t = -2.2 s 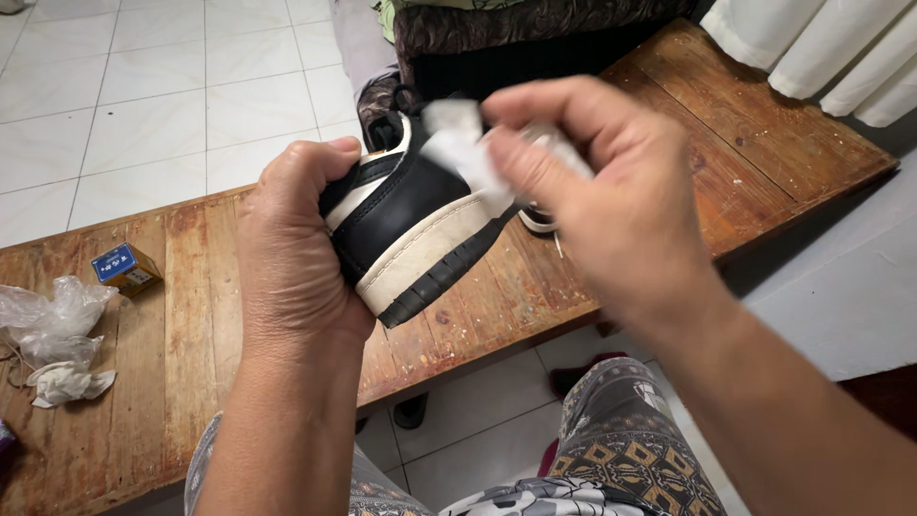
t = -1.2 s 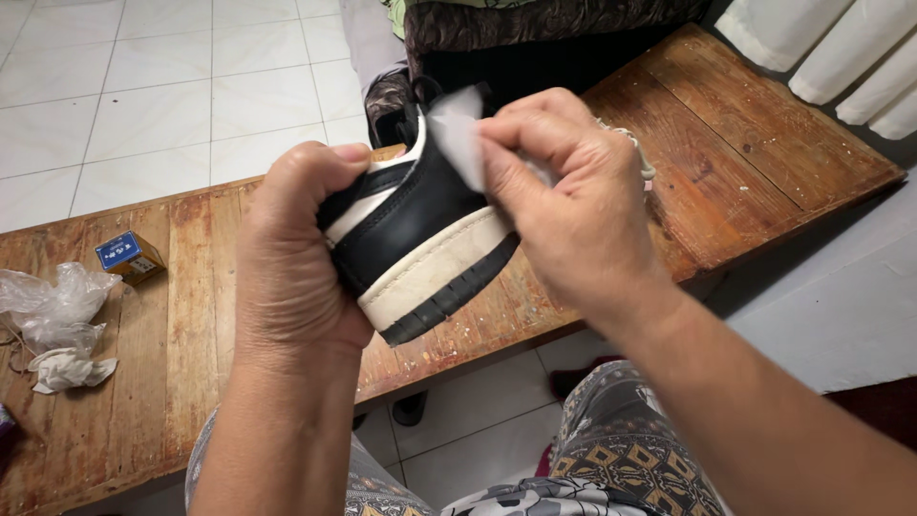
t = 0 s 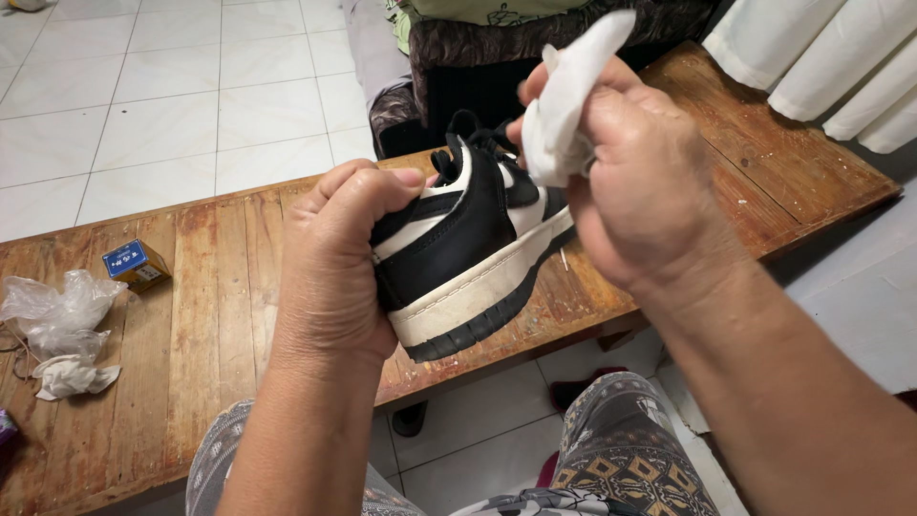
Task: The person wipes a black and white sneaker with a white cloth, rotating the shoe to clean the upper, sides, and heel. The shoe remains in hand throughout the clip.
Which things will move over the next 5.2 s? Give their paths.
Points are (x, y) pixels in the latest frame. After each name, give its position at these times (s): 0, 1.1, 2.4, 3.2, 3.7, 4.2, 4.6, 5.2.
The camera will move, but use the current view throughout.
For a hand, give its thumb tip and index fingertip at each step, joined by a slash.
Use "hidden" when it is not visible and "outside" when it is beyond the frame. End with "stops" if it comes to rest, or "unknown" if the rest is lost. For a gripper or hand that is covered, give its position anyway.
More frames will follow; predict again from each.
black and white sneaker: (466, 247) (452, 249) (427, 269) (447, 273) (453, 261) (434, 250) (422, 239) (445, 249)
white cleaning cloth: (563, 103) (518, 161) (433, 228) (424, 213) (481, 189) (471, 209) (486, 199) (503, 159)
left hand: (400, 185)/(403, 195) (395, 179)/(382, 209) (377, 172)/(392, 170) (413, 166)/(431, 184) (406, 178)/(423, 190) (368, 169)/(385, 175) (330, 162)/(351, 156) (372, 166)/(377, 188)
right hand: (575, 80)/(534, 87) (529, 179)/(518, 127) (458, 248)/(445, 222) (456, 226)/(455, 212) (472, 201)/(460, 182) (480, 219)/(467, 203) (502, 228)/(497, 213) (490, 153)/(478, 147)

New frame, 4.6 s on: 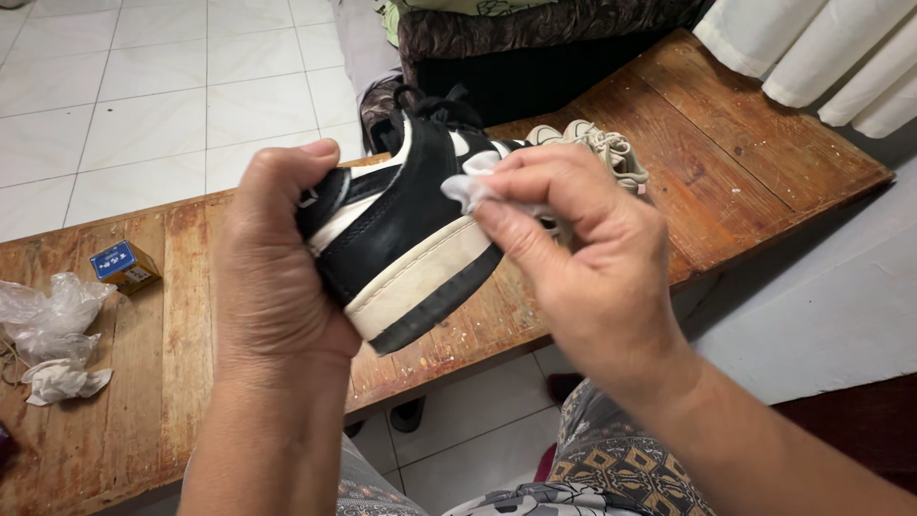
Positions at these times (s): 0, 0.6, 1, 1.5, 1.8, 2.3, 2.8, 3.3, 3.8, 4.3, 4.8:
black and white sneaker: (413, 229) (435, 239) (457, 268) (470, 283) (456, 194) (472, 241) (453, 242) (448, 238) (449, 238) (451, 229) (462, 226)
white cleaning cloth: (477, 186) (493, 145) (522, 137) (537, 139) (507, 164) (536, 130) (502, 166) (506, 177) (521, 170) (520, 167) (523, 139)
left hand: (314, 151)/(337, 145) (357, 153)/(362, 177) (446, 182)/(436, 228) (493, 223)/(465, 254) (499, 302)/(472, 285) (481, 255)/(480, 235) (448, 243)/(455, 213) (436, 234)/(444, 206) (433, 234)/(441, 208) (443, 235)/(452, 208) (471, 247)/(469, 227)
right hand: (493, 216)/(489, 201) (481, 139)/(468, 133) (471, 170)/(505, 165) (505, 181)/(510, 173) (485, 189)/(494, 180) (517, 116)/(506, 100) (488, 181)/(475, 151) (488, 190)/(482, 168) (496, 174)/(490, 157) (492, 181)/(491, 157) (497, 141)/(495, 119)

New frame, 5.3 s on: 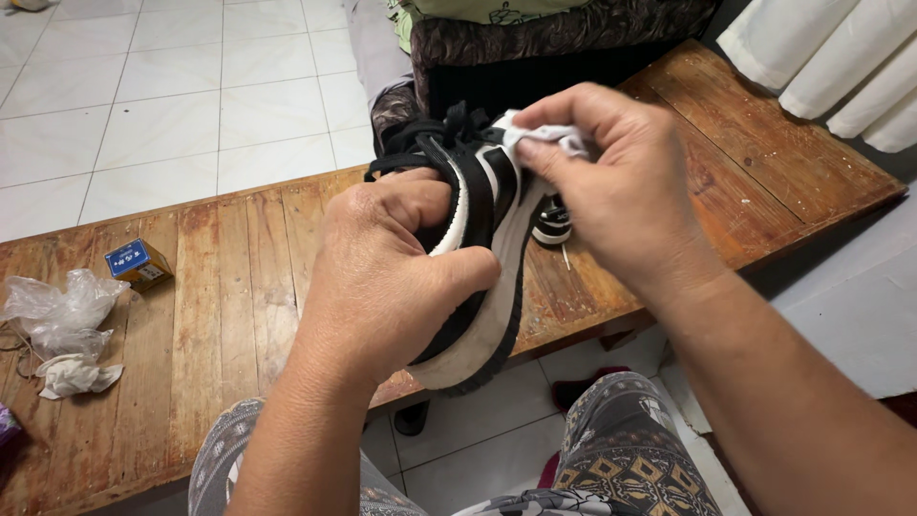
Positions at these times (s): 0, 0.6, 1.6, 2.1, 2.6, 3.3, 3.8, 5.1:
black and white sneaker: (473, 236) (473, 234) (463, 193) (472, 193) (432, 190) (411, 190) (425, 193) (444, 217)
white cleaning cloth: (545, 139) (544, 149) (549, 163) (545, 183) (519, 156) (569, 124) (475, 171) (568, 116)
left hand: (474, 265)/(452, 271) (469, 274)/(449, 281) (475, 295)/(474, 281) (437, 157)/(437, 159) (386, 135)/(404, 127) (394, 191)/(378, 167) (410, 214)/(397, 183) (410, 217)/(422, 193)
right hand: (510, 142)/(506, 128) (510, 156)/(503, 143) (518, 174)/(504, 172) (519, 179)/(497, 163) (479, 158)/(474, 119) (553, 94)/(547, 64) (454, 179)/(441, 170) (542, 106)/(537, 104)

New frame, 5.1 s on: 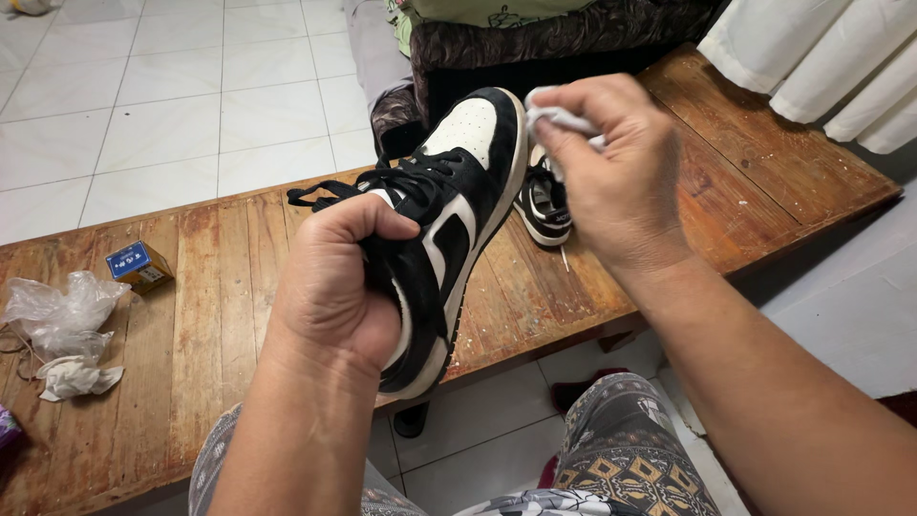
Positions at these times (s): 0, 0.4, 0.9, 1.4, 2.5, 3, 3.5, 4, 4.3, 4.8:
black and white sneaker: (437, 222) (440, 219) (433, 227) (436, 231) (440, 228) (428, 226) (436, 238) (448, 239) (452, 236) (453, 231)
white cleaning cloth: (559, 122) (554, 138) (552, 149) (560, 144) (563, 150) (547, 185) (566, 163) (556, 167) (563, 165) (554, 174)
left hand: (403, 222)/(415, 199) (406, 218)/(413, 193) (396, 218)/(406, 195) (401, 225)/(411, 203) (400, 224)/(410, 194) (387, 220)/(397, 194) (402, 225)/(412, 201) (411, 230)/(420, 210) (418, 230)/(427, 208) (418, 226)/(433, 204)
right hand: (533, 112)/(528, 110) (533, 137)/(523, 120) (533, 151)/(526, 134) (540, 134)/(533, 128) (540, 142)/(538, 136) (525, 177)/(521, 163) (541, 164)/(539, 154) (529, 162)/(523, 150) (539, 162)/(527, 150) (530, 177)/(523, 161)

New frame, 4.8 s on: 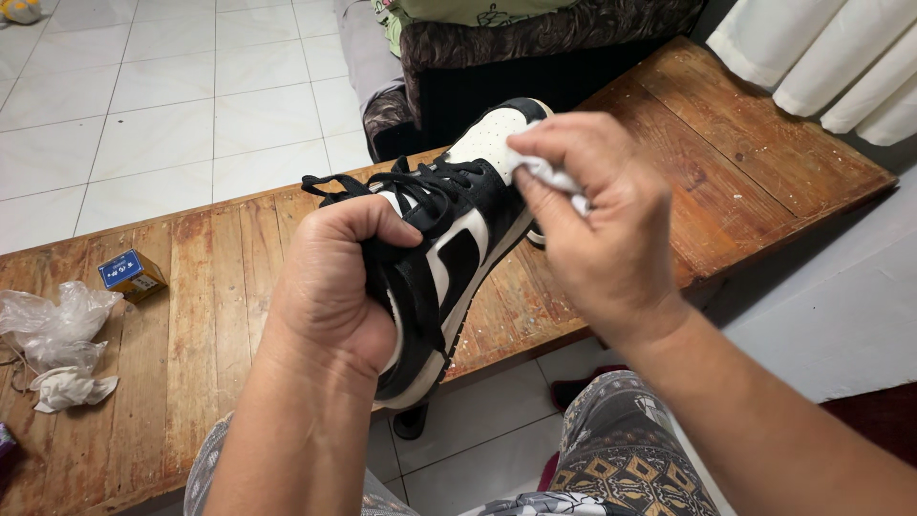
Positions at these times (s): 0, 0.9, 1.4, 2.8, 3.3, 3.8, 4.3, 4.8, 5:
black and white sneaker: (444, 229) (438, 221) (419, 214) (429, 206) (434, 203) (433, 203) (425, 210) stops
white cleaning cloth: (545, 169) (525, 172) (529, 157) (519, 140) (497, 124) (504, 119) (505, 125) (528, 110) (507, 122)
left hand: (408, 225)/(423, 203) (419, 235)/(424, 213) (435, 244)/(431, 227) (398, 173)/(436, 165) (431, 180)/(454, 184) (440, 180)/(463, 188) (447, 193)/(460, 209) (453, 191)/(459, 210) (452, 190)/(466, 205)
right hand: (520, 173)/(513, 157) (520, 172)/(500, 169) (514, 162)/(500, 154) (516, 151)/(488, 140) (500, 130)/(479, 117) (503, 129)/(479, 119) (509, 132)/(487, 121) (524, 115)/(506, 107) (510, 125)/(495, 127)

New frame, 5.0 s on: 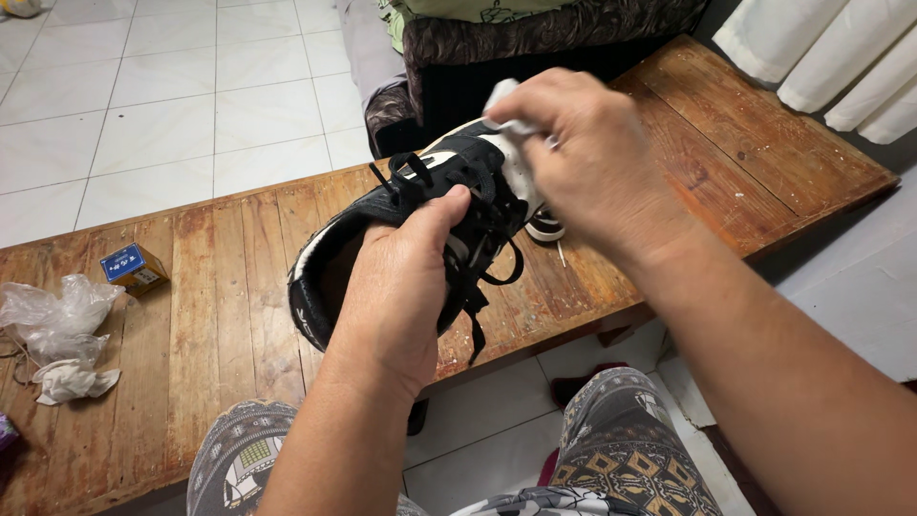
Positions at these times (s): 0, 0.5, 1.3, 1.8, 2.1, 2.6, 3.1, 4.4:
white cleaning cloth: (512, 122) (522, 142) (489, 176) (490, 173) (502, 176) (486, 187) (481, 192) (482, 217)
left hand: (456, 190)/(470, 205) (396, 171)/(432, 166) (350, 149)/(391, 141) (435, 218)/(427, 192) (412, 192)/(415, 181) (344, 163)/(395, 151) (312, 175)/(413, 148) (434, 191)/(430, 174)
right hand: (514, 125)/(499, 127) (517, 152)/(489, 139) (488, 197)/(464, 175) (490, 192)/(469, 175) (499, 195)/(481, 166) (492, 214)/(465, 200) (488, 220)/(457, 200) (480, 224)/(464, 199)

